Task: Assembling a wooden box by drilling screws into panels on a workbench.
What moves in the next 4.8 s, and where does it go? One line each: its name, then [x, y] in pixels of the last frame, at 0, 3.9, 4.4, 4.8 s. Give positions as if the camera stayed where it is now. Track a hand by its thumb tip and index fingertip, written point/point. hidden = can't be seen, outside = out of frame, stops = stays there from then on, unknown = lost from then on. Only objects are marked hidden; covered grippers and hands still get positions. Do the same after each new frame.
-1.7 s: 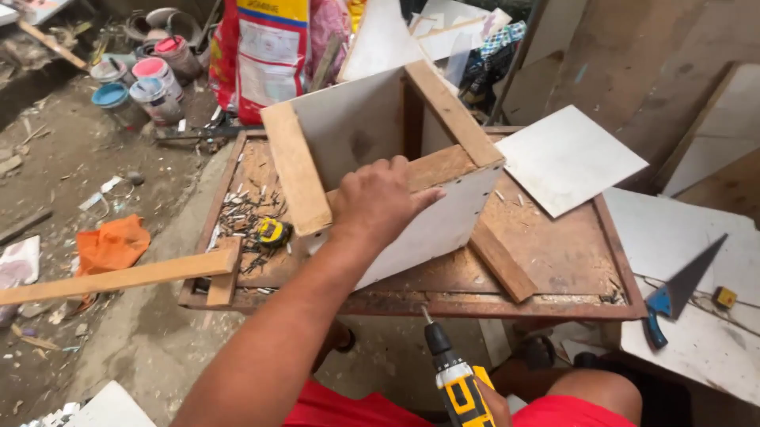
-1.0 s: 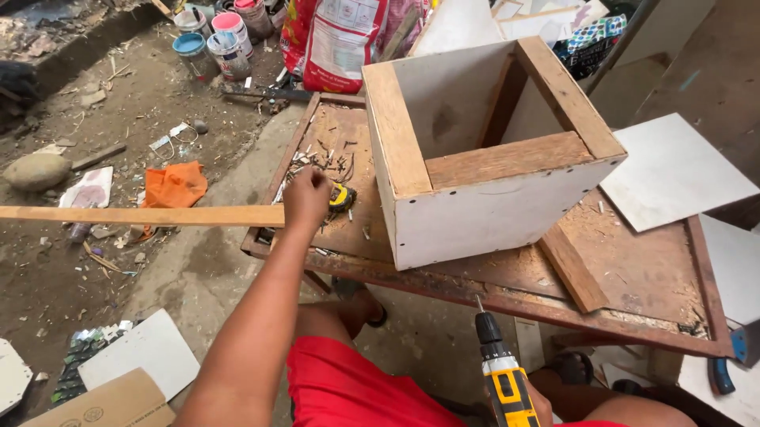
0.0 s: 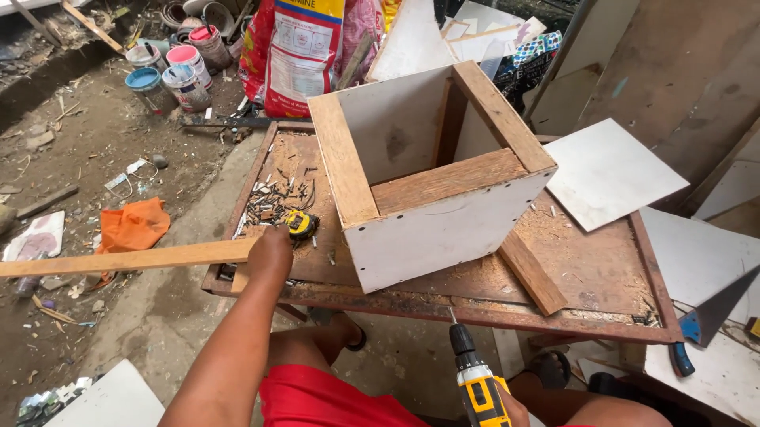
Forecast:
yellow and black cordless drill: [481, 389] [486, 379] [488, 381] [534, 343]
left hand: [276, 247]/[286, 245] [443, 163]/[445, 155] [386, 313]/[385, 316] [324, 266]/[300, 252]
right hand: [470, 409]/[476, 379] [483, 403]/[486, 379] [480, 397]/[478, 385] unknown

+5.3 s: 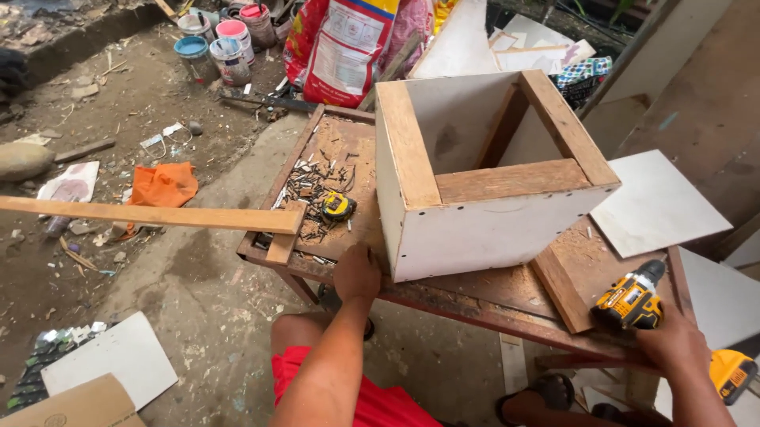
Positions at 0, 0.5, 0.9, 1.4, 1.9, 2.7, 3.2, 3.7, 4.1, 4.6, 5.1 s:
white wooden box with timber frame: [484, 176] [484, 176] [484, 176] [484, 176] [484, 176] [454, 171] [499, 122] [509, 144] [474, 146] [480, 148] [491, 165]
yellow and black cordless drill: [641, 306] [631, 302] [628, 302] [628, 302] [628, 305] [630, 304] [632, 303] [633, 300] [634, 301] [635, 303] [624, 305]
left hand: [370, 251]/[370, 261] [370, 251]/[369, 258] [362, 235]/[357, 226] [350, 207]/[348, 188] [594, 196]/[552, 137] [578, 105]/[507, 98] [560, 40]/[516, 29] [493, 194]/[474, 146] [429, 190]/[432, 156] [540, 170]/[534, 179] [600, 264]/[607, 249]
right hand: [641, 332]/[654, 307] [629, 330]/[648, 313] [630, 330]/[649, 311] [630, 331]/[646, 316] [630, 331]/[645, 314] [634, 327]/[645, 308] [635, 330]/[648, 310] [635, 329]/[649, 311] [636, 329]/[650, 310] [637, 331]/[652, 312] [616, 327]/[646, 314]

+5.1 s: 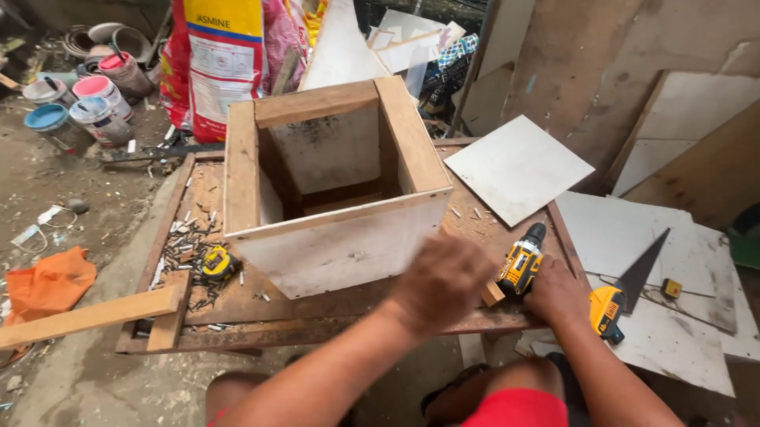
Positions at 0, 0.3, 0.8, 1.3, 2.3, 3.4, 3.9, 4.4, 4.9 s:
short brown wooden batten: [489, 291] [463, 254] [459, 264] [373, 227] [375, 192] [366, 180] [325, 186] [335, 192] [337, 190]
left hand: [467, 256]/[469, 240] [497, 267]/[480, 259] [452, 299]/[452, 259] [384, 264]/[375, 232] [389, 194]/[379, 203] [399, 158]/[369, 186] [362, 163]/[335, 181] [368, 165]/[346, 191] [375, 170]/[348, 196]

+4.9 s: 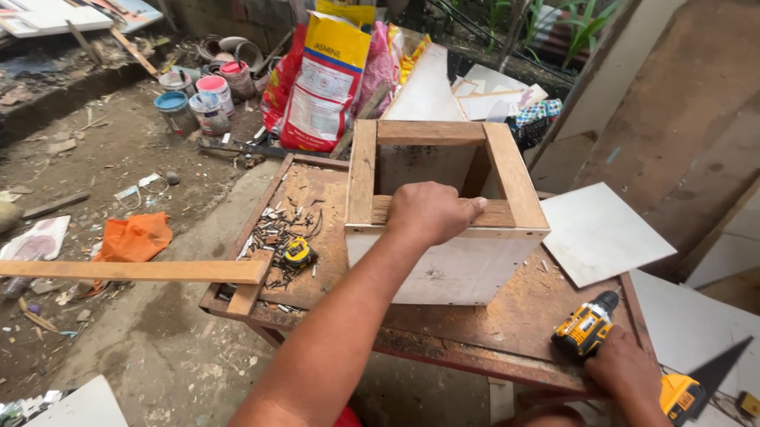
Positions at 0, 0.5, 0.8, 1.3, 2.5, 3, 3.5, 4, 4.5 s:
yellow and black cordless drill: [593, 331] [596, 334] [598, 310] stops
left hand: [485, 202]/[446, 220] [478, 198]/[443, 215] [455, 196]/[428, 213] [438, 191]/[420, 214] [435, 190]/[424, 205] [435, 164]/[429, 183] [435, 154]/[433, 156] [416, 248]/[418, 212] [427, 246]/[415, 217]
right hand: [594, 364]/[610, 345] [601, 352]/[623, 327] [542, 221]/[555, 194] [452, 168]/[455, 189] [447, 194]/[460, 217] [450, 193]/[462, 216] [448, 193]/[460, 216] [455, 175]/[452, 201] [437, 209]/[451, 211]

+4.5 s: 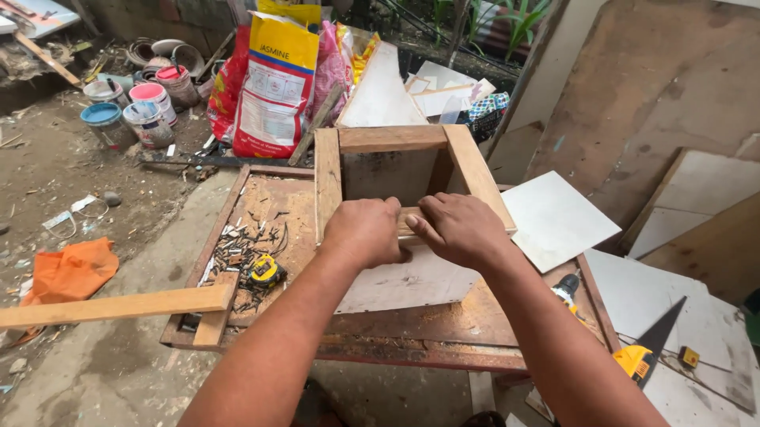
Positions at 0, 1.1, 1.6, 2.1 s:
left hand: [403, 251]/[388, 222] [393, 244]/[392, 224] [413, 235]/[398, 189] [259, 285]/[260, 284]
right hand: [410, 214]/[423, 212] [406, 213]/[433, 223] stops

